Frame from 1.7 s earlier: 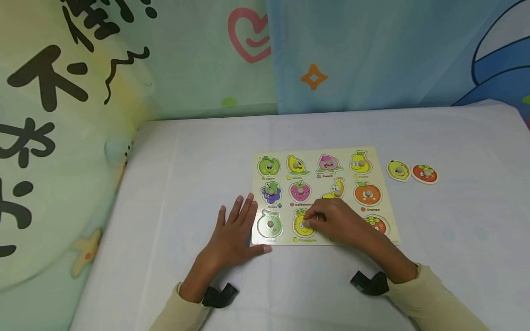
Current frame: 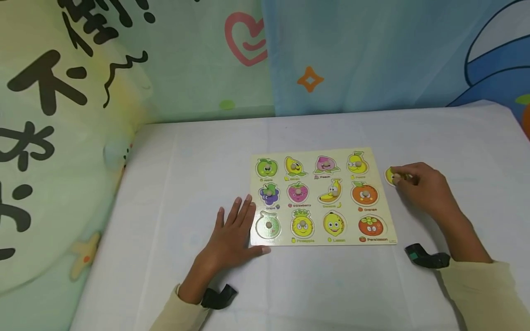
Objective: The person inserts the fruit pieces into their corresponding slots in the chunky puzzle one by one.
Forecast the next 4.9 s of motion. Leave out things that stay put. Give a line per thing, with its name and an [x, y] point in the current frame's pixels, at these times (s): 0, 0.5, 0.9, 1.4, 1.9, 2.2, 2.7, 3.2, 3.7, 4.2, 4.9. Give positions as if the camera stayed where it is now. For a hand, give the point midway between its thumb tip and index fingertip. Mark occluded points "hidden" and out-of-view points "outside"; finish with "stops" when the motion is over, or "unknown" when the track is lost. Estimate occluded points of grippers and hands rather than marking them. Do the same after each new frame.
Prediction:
yellow lemon puzzle piece: [396, 176] [396, 180] [389, 186] [367, 194] [339, 212] [333, 221] stops
right hand: [400, 175] [401, 179] [395, 184] [372, 193] [346, 211] [340, 221] [341, 223] [371, 197] [422, 171] [424, 171] [424, 181]

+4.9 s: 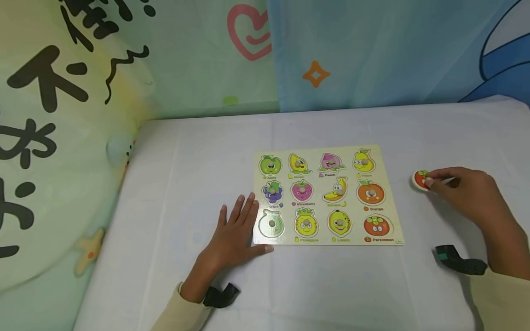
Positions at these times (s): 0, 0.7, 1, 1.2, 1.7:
red-orange persimmon puzzle piece: [424, 180] [382, 220] [377, 225] stops
right hand: [432, 180] [392, 217] [385, 222] stops

